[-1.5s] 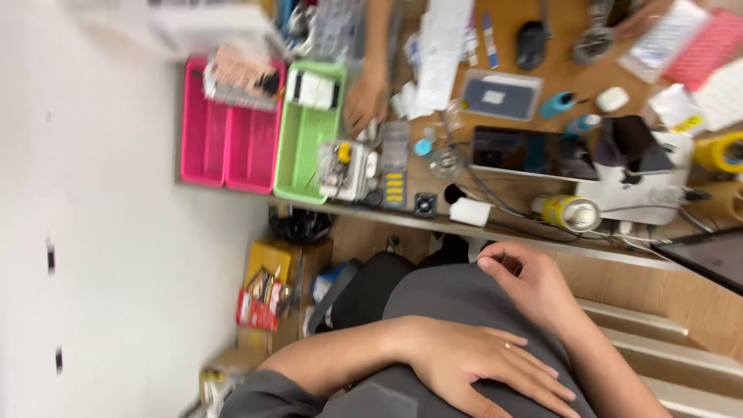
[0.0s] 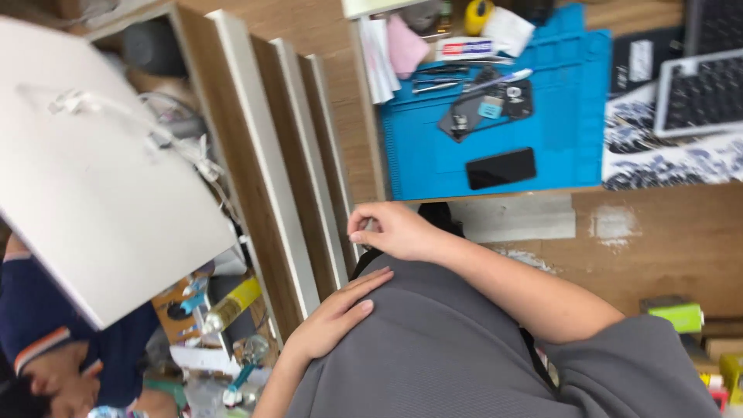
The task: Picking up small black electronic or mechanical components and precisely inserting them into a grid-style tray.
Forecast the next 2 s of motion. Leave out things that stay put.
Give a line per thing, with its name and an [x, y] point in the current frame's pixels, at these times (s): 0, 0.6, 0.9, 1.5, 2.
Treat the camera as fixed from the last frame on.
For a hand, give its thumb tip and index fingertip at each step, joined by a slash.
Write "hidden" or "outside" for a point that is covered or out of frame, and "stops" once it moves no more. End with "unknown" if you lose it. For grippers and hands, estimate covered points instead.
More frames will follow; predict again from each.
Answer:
small black component: hidden [270, 336] outside outside [139, 398]
left hand: [373, 301]/[392, 273] [260, 385]/[281, 345] outside outside [143, 399]/[147, 393]
right hand: [349, 238]/[351, 240] [268, 333]/[268, 330] [217, 408]/[216, 404] outside [133, 400]/[133, 399]

